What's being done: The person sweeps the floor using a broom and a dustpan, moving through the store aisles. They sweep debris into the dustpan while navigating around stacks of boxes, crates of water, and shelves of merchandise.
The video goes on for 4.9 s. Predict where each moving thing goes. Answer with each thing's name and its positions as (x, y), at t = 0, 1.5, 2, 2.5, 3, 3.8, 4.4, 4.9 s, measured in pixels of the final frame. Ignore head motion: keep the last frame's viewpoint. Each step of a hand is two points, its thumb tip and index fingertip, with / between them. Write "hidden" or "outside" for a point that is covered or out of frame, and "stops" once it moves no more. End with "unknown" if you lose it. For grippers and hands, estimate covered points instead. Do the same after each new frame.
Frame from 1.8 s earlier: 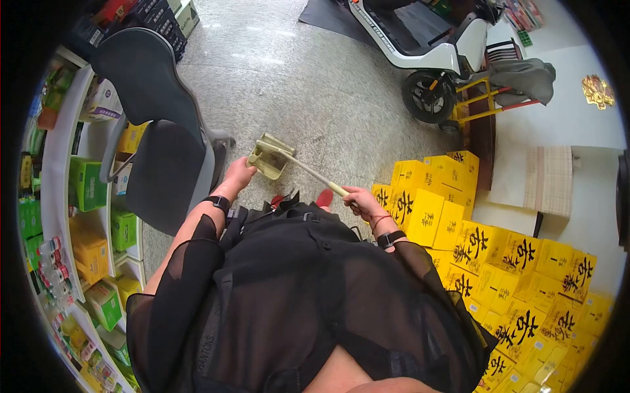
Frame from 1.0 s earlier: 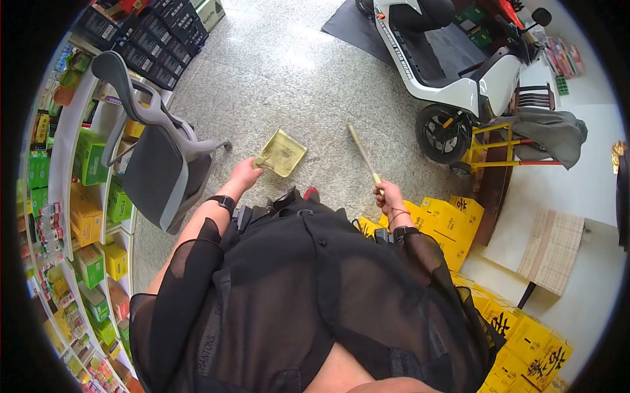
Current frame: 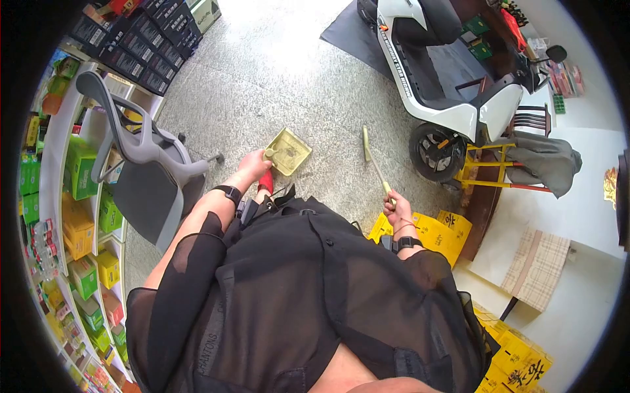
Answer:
olive-green long-handled dustpan: (287, 152) (268, 56) (276, 44) (274, 30) (238, 13) (232, 6) outside outside
pale green broom: (376, 167) (338, 39) (316, 29) (349, 22) (285, 3) outside outside outside
left hand: (270, 163)/(267, 157) (255, 70)/(249, 70) (264, 50)/(258, 53) (266, 38)/(261, 39) (231, 18)/(228, 20) (219, 13)/(217, 15) outside outside
right hand: (390, 193)/(390, 190) (366, 55)/(361, 54) (361, 35)/(354, 37) (374, 31)/(371, 32) (311, 5)/(311, 9) outside outside outside

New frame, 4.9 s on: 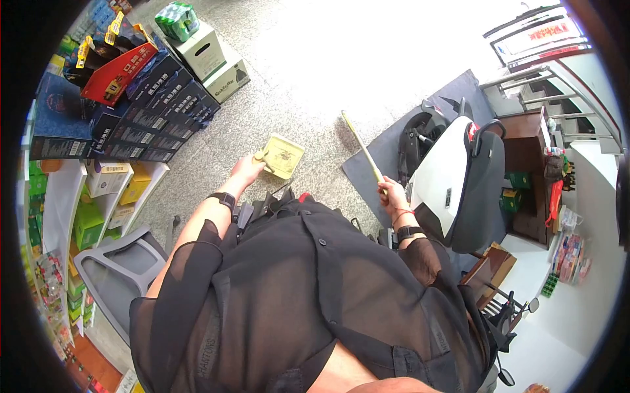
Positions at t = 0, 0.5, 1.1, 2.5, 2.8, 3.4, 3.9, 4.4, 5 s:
olive-green long-handled dustpan: (282, 157) (270, 124) (247, 87) (301, 47) (302, 43) (277, 27) (259, 20) (270, 9) outside
pale green broom: (363, 148) (308, 136) (320, 95) (382, 51) (349, 43) (340, 22) (311, 17) (312, 3) outside
left hand: (264, 165)/(260, 159) (263, 130)/(261, 124) (229, 92)/(229, 89) (287, 55)/(282, 55) (291, 49)/(285, 51) (262, 31)/(260, 32) (246, 26)/(242, 27) (254, 12)/(250, 14) outside/(272, 4)
right hand: (380, 184)/(381, 176) (344, 169)/(344, 162) (330, 116)/(333, 115) (393, 67)/(393, 67) (382, 59)/(380, 60) (372, 34)/(372, 37) (329, 26)/(333, 30) (353, 6)/(350, 11) outside

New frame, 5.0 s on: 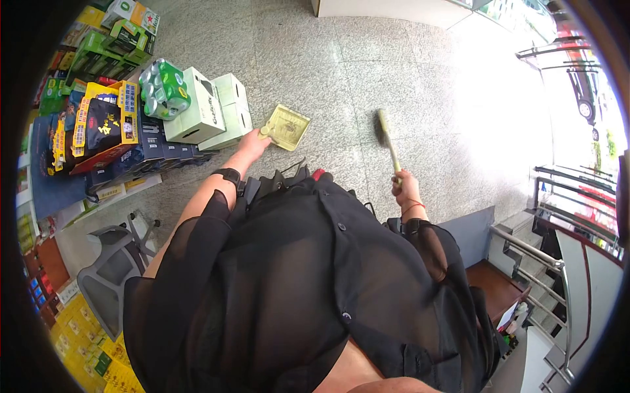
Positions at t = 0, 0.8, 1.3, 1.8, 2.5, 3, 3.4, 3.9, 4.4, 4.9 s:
olive-green long-handled dustpan: (286, 128) (287, 95) (254, 66) (247, 56) (278, 29) (291, 22) (289, 15) (262, 10) (221, 14) (212, 11)
pale green broom: (390, 145) (360, 104) (327, 70) (290, 50) (338, 13) (335, 8) outside outside outside outside
left hand: (270, 139)/(264, 134) (275, 112)/(271, 107) (245, 77)/(243, 73) (238, 67)/(236, 66) (270, 37)/(263, 41) (284, 29)/(278, 33) (285, 22)/(278, 25) (257, 17)/(252, 20) (218, 19)/(213, 26) (208, 17)/(205, 24)
right hand: (397, 172)/(398, 170) (402, 141)/(397, 135) (351, 90)/(352, 93) (340, 63)/(338, 63) (374, 23)/(371, 26) (387, 6)/(379, 9) (395, 0)/(391, 4) outside outside outside

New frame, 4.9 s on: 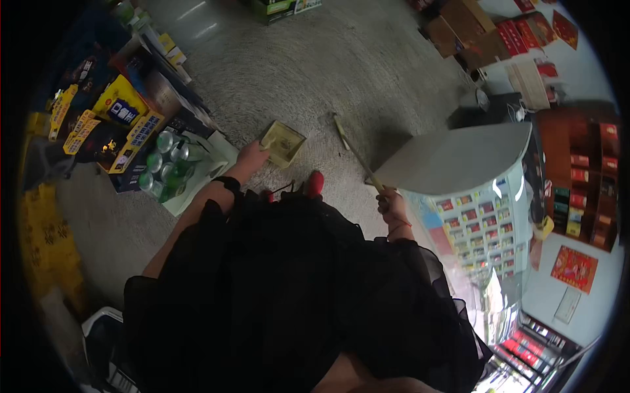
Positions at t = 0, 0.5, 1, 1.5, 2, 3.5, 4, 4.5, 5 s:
olive-green long-handled dustpan: (282, 144) (308, 125) (314, 120) (285, 88) (249, 70) (259, 13) (246, 6) (210, 10) (198, 11)
pale green broom: (357, 155) (354, 129) (367, 115) (359, 92) (285, 62) outside outside outside outside
left hand: (268, 153)/(262, 148) (302, 140)/(293, 137) (304, 130)/(294, 128) (278, 98)/(270, 98) (248, 82)/(241, 83) (256, 19)/(248, 25) (243, 12)/(237, 16) (209, 13)/(205, 16) (195, 14)/(191, 18)
right hand: (384, 191)/(380, 185) (388, 159)/(383, 153) (414, 142)/(406, 136) (386, 106)/(385, 108) (330, 69)/(326, 70) outside outside outside outside

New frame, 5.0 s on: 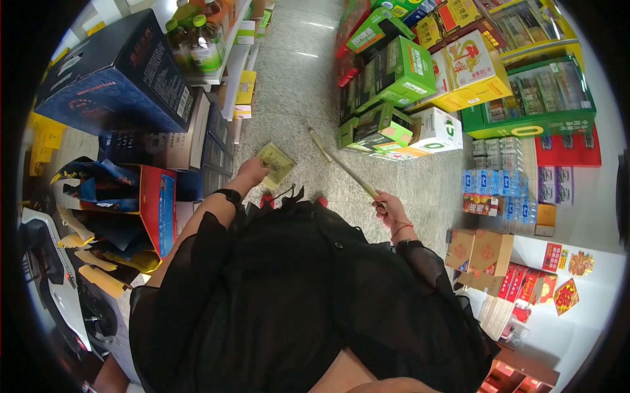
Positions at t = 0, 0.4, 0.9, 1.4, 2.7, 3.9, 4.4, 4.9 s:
olive-green long-handled dustpan: (275, 164) (294, 141) (319, 114) (326, 91) (299, 29) (319, 0) outside outside
pale green broom: (341, 165) (350, 143) (363, 118) (374, 84) (350, 27) outside outside outside
left hand: (267, 171)/(263, 164) (283, 151)/(276, 146) (311, 122)/(302, 120) (321, 100)/(313, 100) (289, 33)/(284, 35) (317, 3)/(310, 5) outside outside
right hand: (378, 198)/(374, 192) (373, 167)/(371, 166) (405, 138)/(395, 134) (399, 102)/(393, 101) (370, 34)/(367, 37) (371, 6)/(370, 6) outside outside

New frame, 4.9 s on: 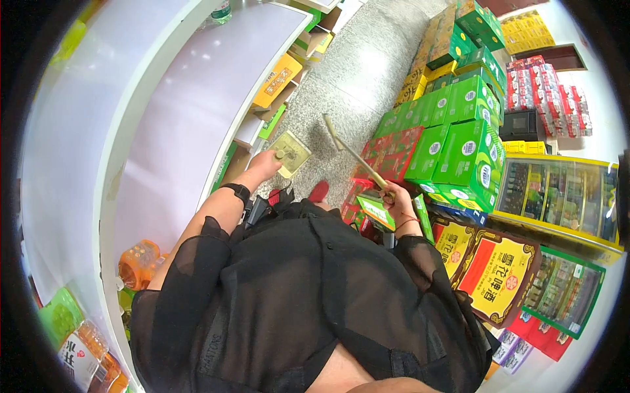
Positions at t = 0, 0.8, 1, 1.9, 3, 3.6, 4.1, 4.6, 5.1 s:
olive-green long-handled dustpan: (288, 154) (326, 106) (336, 100) (352, 59) (380, 27) (400, 24) (405, 19) (402, 5) (407, 1)
pale green broom: (353, 153) (364, 109) (378, 103) (386, 66) (420, 36) (429, 35) (444, 36) (424, 12) (438, 13)
left hand: (280, 164)/(276, 157) (320, 114)/(313, 109) (326, 102)/(318, 100) (345, 62)/(339, 60) (374, 29)/(367, 29) (393, 21)/(387, 19) (400, 17)/(394, 16) (399, 4)/(394, 4) outside
right hand: (386, 186)/(382, 181) (407, 126)/(398, 125) (415, 123)/(407, 121) (412, 88)/(407, 88) (434, 53)/(434, 54) (452, 53)/(446, 54) (456, 48)/(454, 49) (444, 25)/(439, 28) (458, 26)/(454, 28)

